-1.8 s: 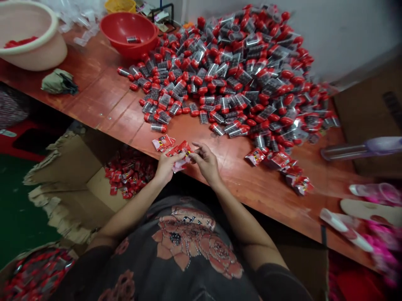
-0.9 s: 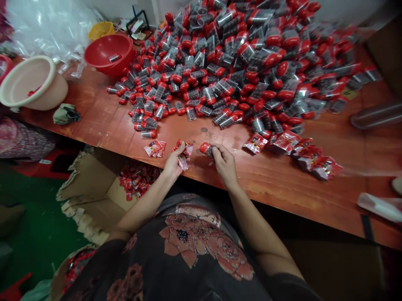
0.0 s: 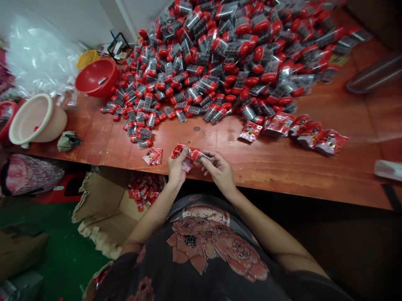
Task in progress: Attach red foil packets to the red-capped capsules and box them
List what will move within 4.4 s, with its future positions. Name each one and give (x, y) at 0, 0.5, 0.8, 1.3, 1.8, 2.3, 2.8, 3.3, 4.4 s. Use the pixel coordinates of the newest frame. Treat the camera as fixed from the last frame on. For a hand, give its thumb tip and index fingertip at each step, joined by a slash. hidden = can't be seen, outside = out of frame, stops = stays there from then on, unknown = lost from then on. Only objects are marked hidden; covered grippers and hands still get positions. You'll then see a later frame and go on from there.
stack of red foil packets: (182, 156) (182, 155) (184, 156) (191, 162) (187, 161) (186, 159) (182, 156) (183, 155) (190, 157)
red-capped capsule: (199, 156) (199, 159) (201, 160) (203, 156) (206, 154) (202, 159) (199, 162) (197, 159) (231, 152)
left hand: (187, 147)/(186, 150) (190, 149)/(187, 150) (197, 155)/(191, 153) (203, 159)/(196, 155) (196, 156)/(189, 154) (200, 156)/(195, 154) (197, 157)/(185, 142) (199, 156)/(193, 154) (194, 154)/(194, 152)
right hand: (202, 159)/(201, 152) (203, 161)/(202, 152) (207, 161)/(206, 151) (211, 158)/(210, 149) (214, 157)/(213, 148) (208, 159)/(208, 150) (202, 166)/(202, 158) (202, 165)/(201, 156) (236, 153)/(239, 148)

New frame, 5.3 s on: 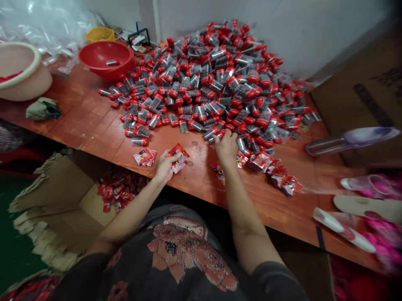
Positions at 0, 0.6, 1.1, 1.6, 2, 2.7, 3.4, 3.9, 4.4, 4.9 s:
stack of red foil packets: (178, 157) (176, 166) (177, 166) (179, 168) (180, 168) (181, 170) (186, 170) (187, 173) (187, 176) (191, 180)
red-capped capsule: (221, 135) (197, 157) (194, 168) (195, 170) (194, 171) (194, 174) (201, 178) (198, 176) (204, 170) (202, 169)
left hand: (182, 154)/(177, 151) (182, 158)/(178, 157) (182, 155)/(179, 157) (185, 158)/(182, 157) (190, 163)/(184, 160) (193, 168)/(186, 162) (200, 175)/(193, 161) (198, 174)/(193, 159) (192, 164)/(188, 160) (201, 171)/(195, 167)
right hand: (214, 137)/(222, 133) (195, 159)/(195, 154) (193, 174)/(190, 164) (195, 173)/(194, 159) (192, 175)/(193, 166) (194, 180)/(195, 167) (197, 181)/(199, 170) (200, 182)/(200, 172) (208, 174)/(207, 164) (205, 175)/(204, 167)

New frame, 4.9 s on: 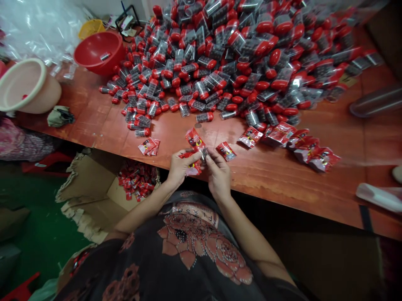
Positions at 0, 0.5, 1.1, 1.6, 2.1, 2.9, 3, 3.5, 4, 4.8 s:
stack of red foil packets: (192, 164) (186, 162) (186, 165) (191, 168) (188, 164) (180, 147) (178, 146) (171, 144) (173, 147) (183, 150)
red-capped capsule: (202, 151) (199, 151) (196, 156) (204, 156) (221, 155) (220, 152) stops
red-capped capsule: (204, 118) (204, 118) (204, 118) (204, 118) (204, 118) (204, 118) (204, 118) (200, 122) (199, 137) (205, 151)
left hand: (200, 153)/(196, 150) (197, 152)/(193, 145) (200, 157)/(197, 151) (202, 155)/(202, 153) (194, 152)/(194, 150) (184, 142)/(183, 139) (182, 140)/(180, 138) (178, 138)/(176, 139) (176, 141)/(175, 139) (187, 143)/(186, 143)
right hand: (208, 157)/(207, 149) (203, 159)/(200, 155) (200, 164)/(200, 156) (207, 159)/(207, 154) (224, 160)/(228, 155) (187, 144)/(188, 149) (186, 139)/(189, 144) (192, 122)/(196, 118) (193, 142)/(195, 128) (205, 155)/(206, 143)

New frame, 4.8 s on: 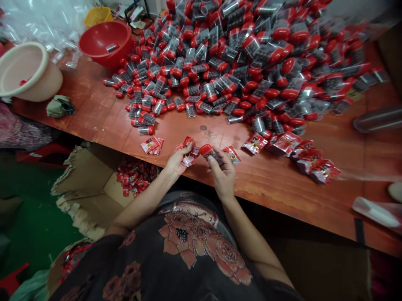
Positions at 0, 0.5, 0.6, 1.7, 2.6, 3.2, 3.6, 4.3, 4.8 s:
stack of red foil packets: (188, 151) (191, 152) (191, 153) (187, 149) (192, 154) (191, 153) (172, 143) (169, 144) (179, 144)
red-capped capsule: (190, 110) (190, 110) (190, 110) (190, 110) (190, 110) (190, 110) (190, 110) (196, 136) (197, 145)
left hand: (192, 145)/(192, 145) (197, 145)/(196, 145) (198, 146)/(197, 145) (204, 152)/(198, 143) (205, 152)/(201, 146) (200, 150)/(196, 146) (180, 137)/(178, 135) (172, 135)/(169, 134) (180, 134)/(178, 134)
right hand: (211, 159)/(213, 146) (214, 158)/(217, 145) (215, 157)/(218, 144) (209, 163)/(211, 155) (210, 161)/(210, 152) (206, 157)/(209, 146) (189, 131)/(184, 128) (194, 140)/(191, 133) (197, 151)/(198, 140)

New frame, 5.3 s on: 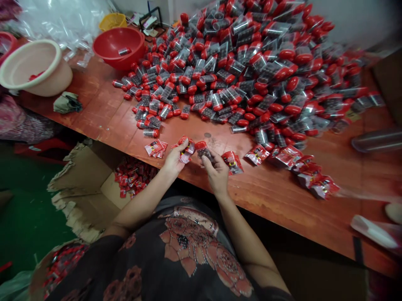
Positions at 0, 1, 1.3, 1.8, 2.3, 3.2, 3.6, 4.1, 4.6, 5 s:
stack of red foil packets: (185, 149) (186, 150) (186, 151) (184, 148) (186, 149) (190, 153) (193, 157) (197, 161) (189, 152) (179, 143)
red-capped capsule: (203, 151) (205, 154) (207, 154) (204, 160) (206, 159) (203, 160) (208, 164) (229, 165) (225, 161) (225, 161)
left hand: (189, 140)/(186, 140) (190, 141)/(188, 140) (194, 144)/(192, 143) (196, 143)/(191, 143) (200, 148)/(195, 146) (204, 160)/(199, 155) (208, 162)/(202, 157) (205, 157)/(204, 154) (198, 150)/(194, 145) (182, 138)/(181, 139)
right hand: (204, 158)/(205, 147) (205, 162)/(207, 150) (206, 161)/(207, 149) (205, 166)/(204, 155) (209, 164)/(207, 155) (206, 165)/(207, 153) (204, 170)/(205, 156) (230, 170)/(235, 159) (198, 154)/(196, 141) (207, 117)/(208, 111)

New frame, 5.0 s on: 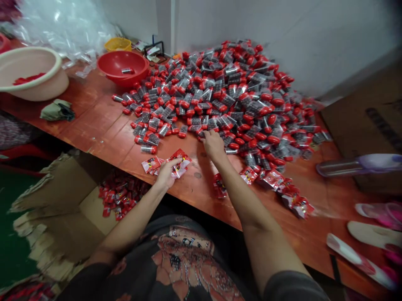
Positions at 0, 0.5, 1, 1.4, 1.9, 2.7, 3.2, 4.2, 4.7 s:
stack of red foil packets: (179, 163) (179, 168) (188, 173) (187, 171) (189, 171) (191, 174) (190, 176) (197, 187) (198, 190)
red-capped capsule: (205, 135) (201, 171) (207, 175) (205, 179) (205, 180) (210, 183) (208, 183) (208, 185) (211, 186)
left hand: (183, 159)/(181, 158) (183, 161)/(182, 160) (193, 165)/(192, 164) (197, 166)/(192, 164) (202, 169)/(194, 166) (208, 176)/(199, 169) (206, 180)/(200, 170) (212, 189)/(205, 181) (208, 182)/(203, 176)
right hand: (204, 139)/(204, 134) (204, 178)/(203, 166) (209, 184)/(210, 171) (208, 188)/(207, 175) (211, 190)/(209, 176) (217, 189)/(214, 178) (211, 190)/(209, 178) (211, 191)/(212, 178) (215, 189)/(213, 183)

